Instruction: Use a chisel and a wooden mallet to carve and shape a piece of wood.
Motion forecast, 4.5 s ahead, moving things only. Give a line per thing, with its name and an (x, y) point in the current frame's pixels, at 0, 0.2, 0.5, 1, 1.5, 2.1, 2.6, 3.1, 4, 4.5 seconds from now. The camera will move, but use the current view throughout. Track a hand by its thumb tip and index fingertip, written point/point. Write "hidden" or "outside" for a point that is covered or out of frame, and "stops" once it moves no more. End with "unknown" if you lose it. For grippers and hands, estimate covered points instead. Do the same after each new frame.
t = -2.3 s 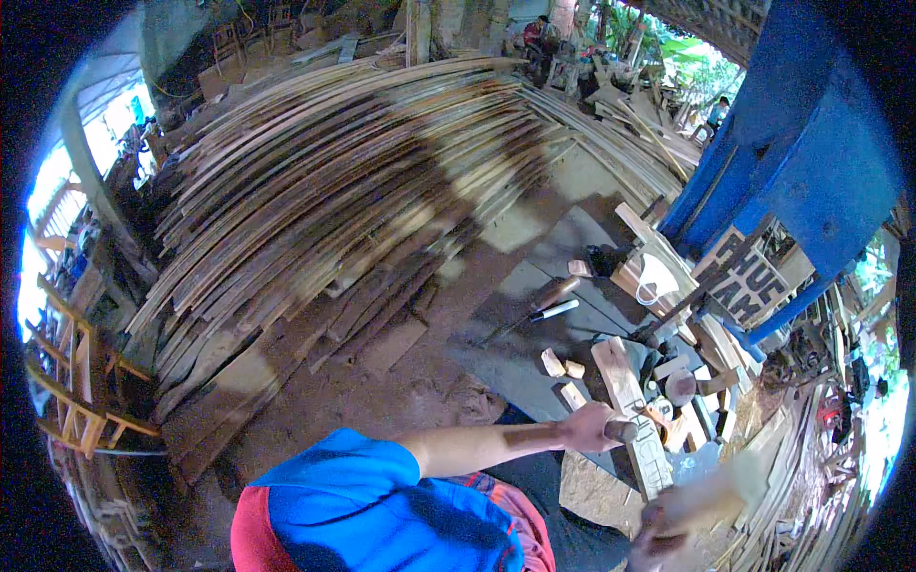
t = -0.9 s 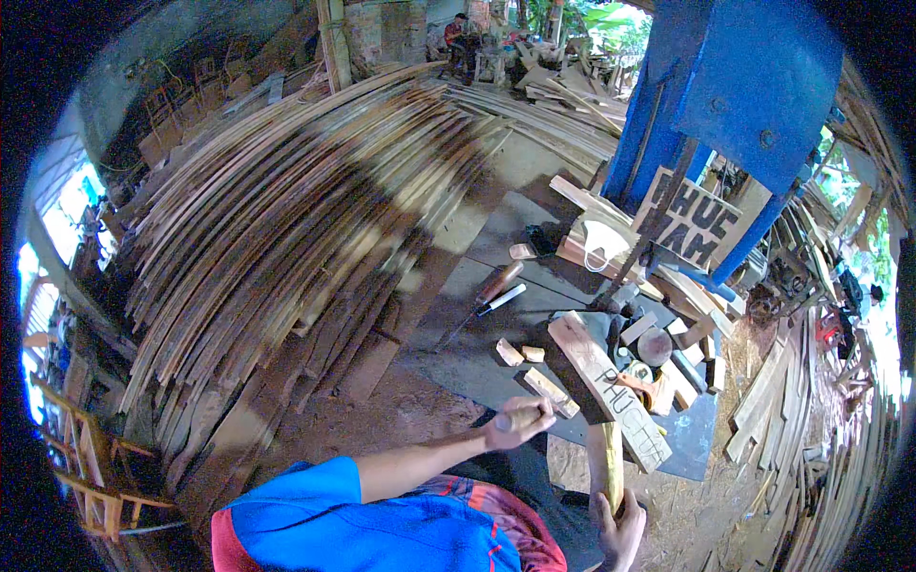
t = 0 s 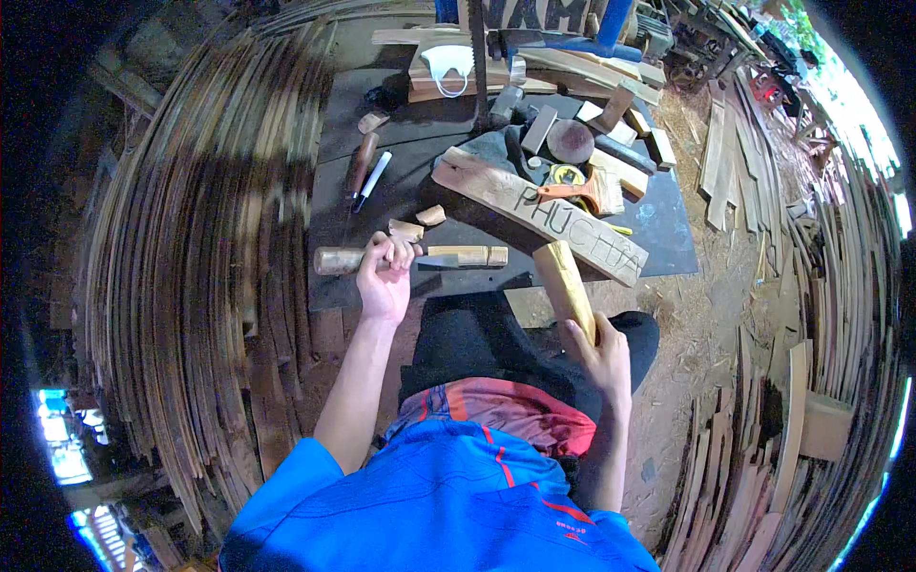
wooden-handled chisel: (384, 257) (375, 257) (372, 254) (403, 224) (426, 211) (429, 244) (425, 242) (446, 250) (449, 250) (453, 247)
yellowish wooden club mallet: (565, 290) (545, 292) (541, 289) (534, 285) (522, 270) (522, 250) (520, 246) (530, 252) stops
left hand: (383, 241)/(384, 259) (389, 236)/(386, 255) (402, 235)/(397, 249) (437, 219)/(428, 230) (460, 218)/(449, 227) (467, 236)/(458, 246) (461, 234)/(452, 245) (481, 237)/(476, 250) (486, 242)/(483, 253) (486, 236)/(485, 247)
right hand: (570, 324)/(583, 327) (549, 325)/(563, 323) unknown

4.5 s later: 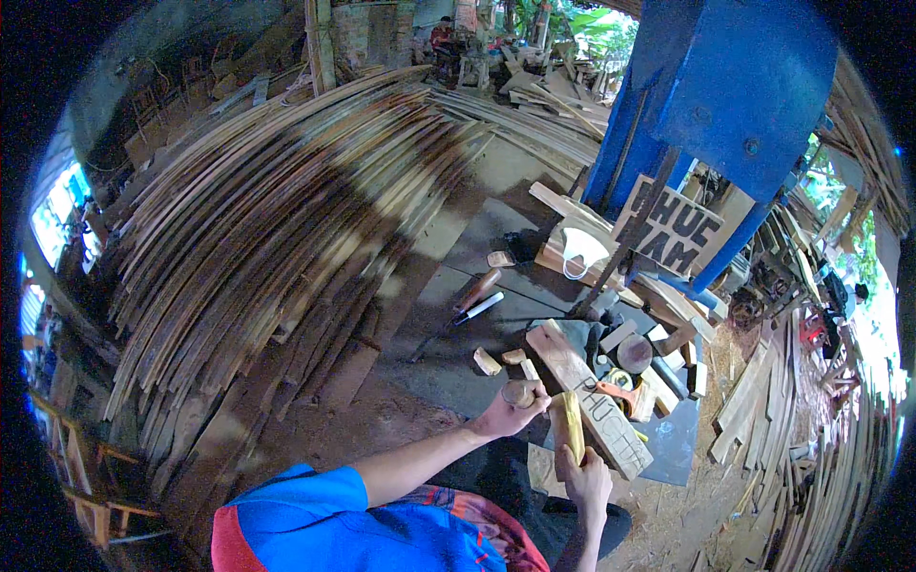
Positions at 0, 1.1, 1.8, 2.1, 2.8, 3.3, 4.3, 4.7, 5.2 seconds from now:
wooden-handled chisel: (521, 395) (484, 389) (478, 391) (475, 392) (515, 379) (541, 364) (540, 363) (532, 389) (538, 385)
yellowish wooden club mallet: (568, 428) (620, 426) (614, 415) (621, 419) (621, 419) (621, 419) (621, 419) (621, 419) (614, 410)
small oblong wood workpiece: (531, 372) (531, 372) (531, 372) (531, 372) (539, 402) (539, 407) (539, 407) (546, 417) (525, 391)
left hand: (549, 400)/(543, 407) (513, 393)/(505, 399) unknown
right hand: (565, 446)/(578, 461) (605, 452)/(622, 452) (617, 443)/(652, 430) (545, 438)/(559, 426) (542, 420)/(550, 413) (541, 419)/(547, 412) (542, 422)/(550, 413) (547, 424)/(555, 415) (615, 419)/(642, 401)

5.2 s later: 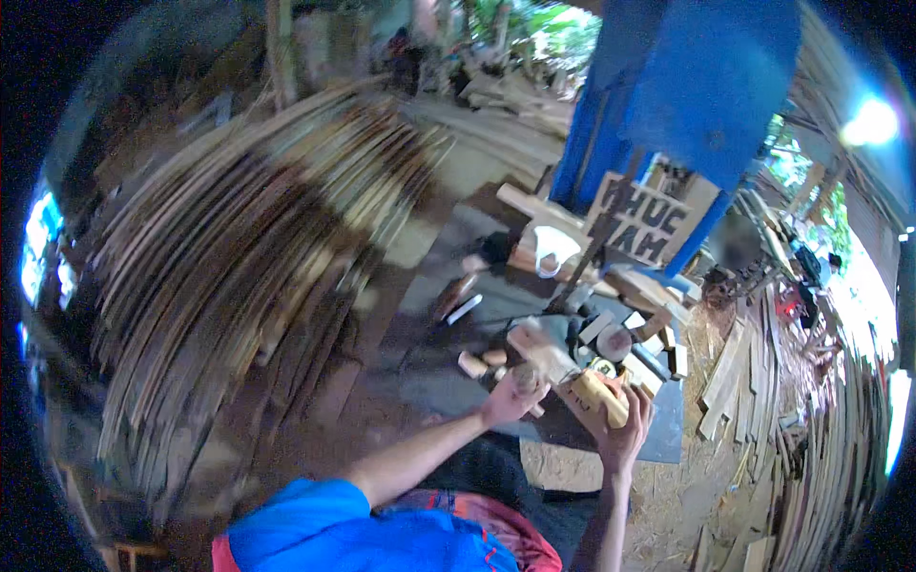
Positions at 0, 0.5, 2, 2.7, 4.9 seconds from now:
wooden-handled chisel: (525, 382) (530, 374) (561, 370) stops
yellowish wooden club mallet: (601, 398) (635, 379) (616, 376) (725, 349) (712, 361)
left hand: (546, 390)/(538, 396) (550, 380)/(542, 389) (572, 381)/(565, 387) stops
right hand: (603, 406)/(627, 386) (635, 412)/(653, 404) (615, 419)/(644, 404) (695, 390)/(704, 385) (700, 399)/(712, 368)

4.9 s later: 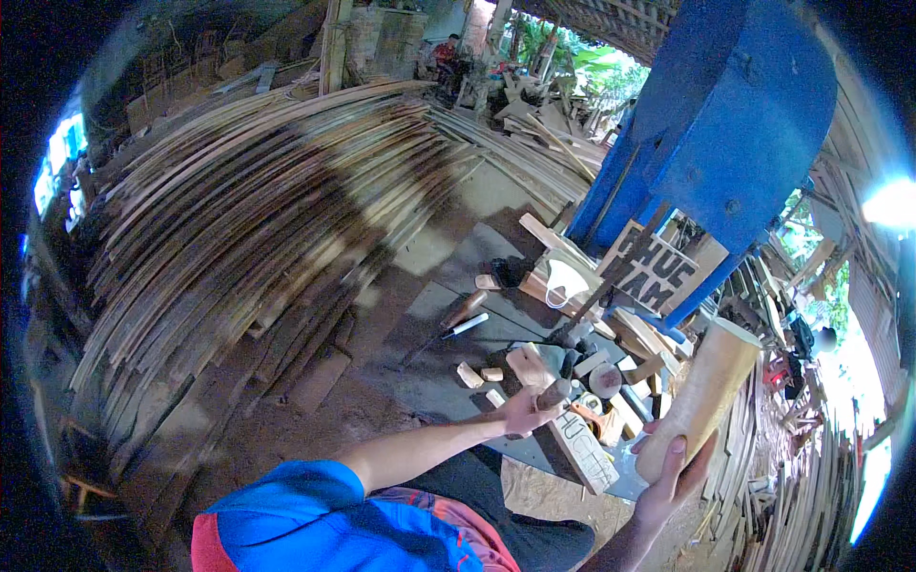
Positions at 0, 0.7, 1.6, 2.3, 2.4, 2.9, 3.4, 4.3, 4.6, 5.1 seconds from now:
wooden-handled chisel: (551, 396) (551, 395) (552, 403) (543, 392) (538, 394) (536, 393) (535, 390) (533, 385) (527, 380) (539, 386)
yellowish wooden club mallet: (701, 403) (773, 547) (726, 463) (598, 392) (585, 403) (586, 395) (559, 396) (708, 441) (586, 404) (604, 390)
left hand: (561, 405)/(555, 408) (562, 406)/(559, 406) (565, 413)/(560, 414) (555, 411)/(550, 414) (552, 407)/(543, 410) (552, 406)/(541, 410) (544, 396)/(543, 394) (550, 400)/(538, 404) (544, 396)/(535, 398) (553, 404)/(548, 407)
right hand: (686, 434)/(700, 411) outside/(795, 534) (678, 474)/(682, 437) (598, 446)/(616, 434) (581, 449)/(600, 442) (578, 443)/(604, 437) (552, 444)/(577, 450) (663, 477)/(690, 459) (573, 444)/(599, 426) (585, 442)/(611, 425)

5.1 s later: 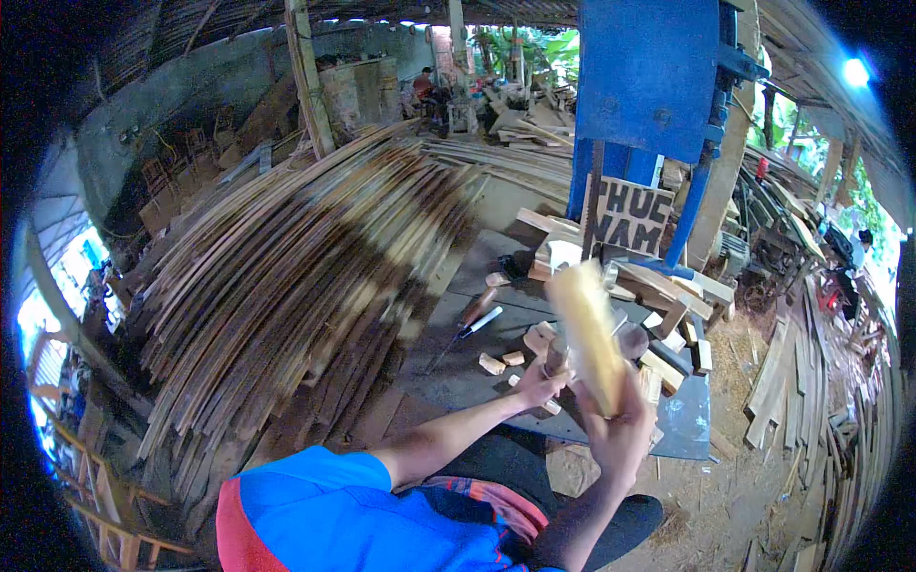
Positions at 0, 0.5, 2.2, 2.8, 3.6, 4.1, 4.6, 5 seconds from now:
wooden-handled chisel: (555, 360) (553, 368) (539, 372) (493, 432) (491, 436) (496, 437) (502, 435) (505, 438)
yellowish wooden club mallet: (590, 336) (684, 360) (580, 356) (655, 369) (568, 414) (634, 367) (559, 426) (568, 430)
left hand: (573, 374)/(570, 379) (572, 376)/(567, 388) (548, 406)/(559, 375) (524, 427)/(517, 431) (526, 433)/(518, 434) (532, 433)/(519, 433) (537, 428)/(523, 432) (537, 426)/(526, 432)
right hand: (585, 392)/(610, 370) (645, 406)/(668, 388) (589, 412)/(617, 374) (648, 403)/(663, 393) (568, 422)/(586, 430) (625, 383)/(645, 381) (553, 467)/(575, 445) (553, 466)/(580, 447)

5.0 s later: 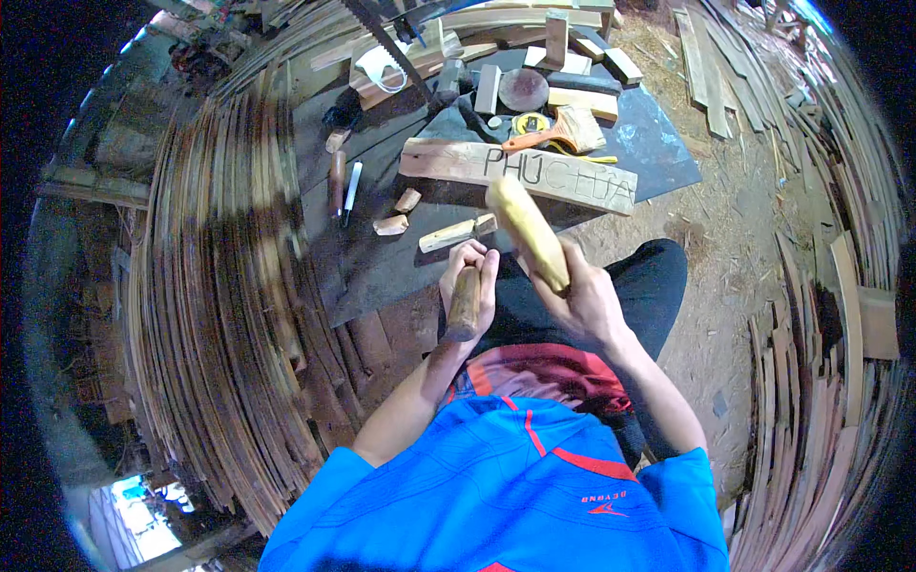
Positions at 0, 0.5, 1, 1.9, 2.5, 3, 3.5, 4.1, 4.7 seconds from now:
wooden-handled chisel: (467, 292) (499, 292) (505, 298) (491, 260) (433, 151) (435, 132) (434, 144) (439, 162) hidden
yellowish wooden club mallet: (528, 235) (531, 250) (521, 237) (514, 214) (510, 220) (525, 222) (548, 223) (627, 37) (435, 170)
left hand: (490, 254)/(484, 267) (520, 255)/(503, 266) (527, 266)/(509, 274) (530, 252)/(507, 248) (461, 129)/(457, 144) (456, 103)/(447, 124) (457, 116)/(451, 139) (463, 138)/(445, 151) (455, 136)/(454, 159)
right hand: (540, 286)/(555, 245) (537, 303)/(552, 270) (529, 276)/(544, 253) (532, 280)/(548, 245) (515, 264)/(541, 247) (524, 263)/(547, 246) (528, 270)/(552, 250) (625, 170)/(668, 113) (489, 218)/(492, 176)

